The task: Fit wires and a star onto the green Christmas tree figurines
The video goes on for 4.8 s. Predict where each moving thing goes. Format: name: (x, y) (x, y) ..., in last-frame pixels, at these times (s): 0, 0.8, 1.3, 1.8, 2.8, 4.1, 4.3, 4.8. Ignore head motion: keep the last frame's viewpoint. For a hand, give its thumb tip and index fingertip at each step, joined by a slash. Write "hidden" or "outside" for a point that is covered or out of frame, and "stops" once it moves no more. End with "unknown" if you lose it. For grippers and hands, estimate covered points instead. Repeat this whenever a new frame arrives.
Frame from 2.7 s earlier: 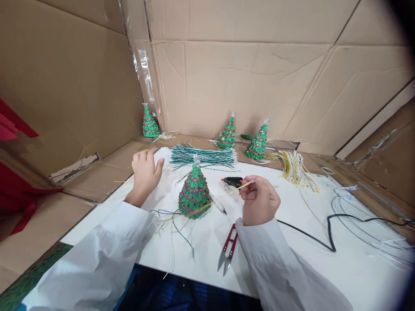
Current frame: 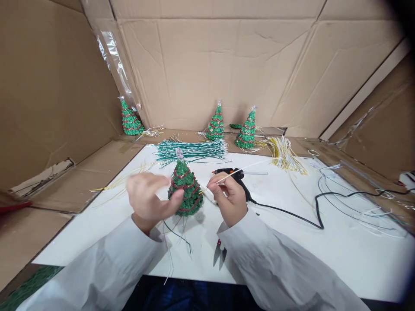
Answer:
green Christmas tree figurine: (185, 188) (184, 202) (181, 200) (173, 199) (180, 189) (177, 196) stops
yellow and white wire: (232, 175) (250, 193) (235, 183) (245, 180) (230, 184) (228, 173) (228, 179) (239, 204)
left hand: (186, 186)/(174, 173) (178, 170)/(194, 185) (176, 163)/(186, 173) (173, 160)/(182, 168) (175, 162)/(176, 160) (182, 165)/(184, 173) (183, 167)/(188, 172) (184, 166)/(187, 172)
right hand: (210, 184)/(209, 190) (208, 197)/(202, 200) (212, 186)/(207, 189) (211, 185)/(208, 189) (210, 188)/(207, 192) (198, 197)/(197, 203) (197, 195)/(196, 201) (194, 199)/(191, 197)

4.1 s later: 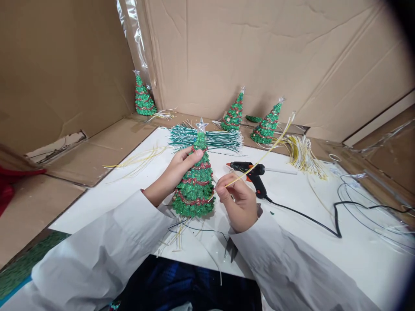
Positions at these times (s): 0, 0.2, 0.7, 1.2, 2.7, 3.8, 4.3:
green Christmas tree figurine: (196, 182) (197, 183) (197, 183) (196, 179) (199, 174) (177, 159) (200, 186)
yellow and white wire: (255, 165) (254, 171) (268, 200) (253, 210) (207, 149) (194, 198) (198, 241)
left hand: (207, 150)/(203, 159) (208, 152)/(207, 159) (209, 151)/(207, 159) (203, 145)/(201, 157) (190, 148)/(194, 162) (161, 134)/(173, 146) (200, 150)/(200, 166)
right hand: (218, 187)/(216, 192) (217, 184)/(214, 190) (214, 187)/(212, 186) (210, 190)/(213, 194) (198, 201)/(192, 180) (205, 213)/(208, 229) (218, 184)/(216, 175)

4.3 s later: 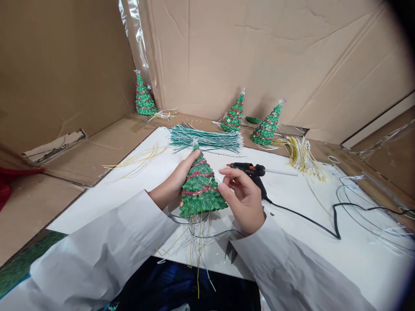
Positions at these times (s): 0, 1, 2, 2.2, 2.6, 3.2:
green Christmas tree figurine: (201, 187) (205, 198) (205, 197) (203, 190) stops
yellow and white wire: (199, 242) (215, 248) (203, 253) (203, 248) (208, 243) (210, 244)
left hand: (202, 151)/(202, 166) (211, 158)/(205, 173) (209, 163)/(205, 168) (206, 158)/(202, 165) (202, 155)/(204, 166) (203, 156)/(204, 167)
right hand: (220, 185)/(218, 175) (218, 186)/(216, 188) (215, 189)/(216, 194) (219, 181)/(221, 183) (246, 181)/(256, 199) (243, 174)/(245, 174)

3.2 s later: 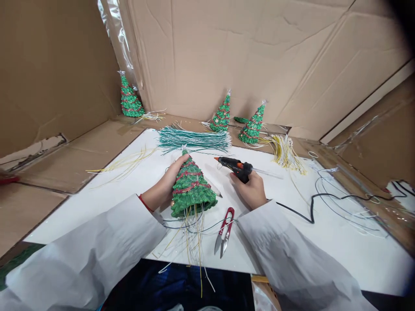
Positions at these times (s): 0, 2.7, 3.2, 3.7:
black hot glue gun: (239, 168) (241, 187) (242, 186) (246, 170)
right hand: (231, 173)/(234, 173) (235, 190)/(245, 198) (235, 190)/(245, 197) (239, 175)/(241, 179)

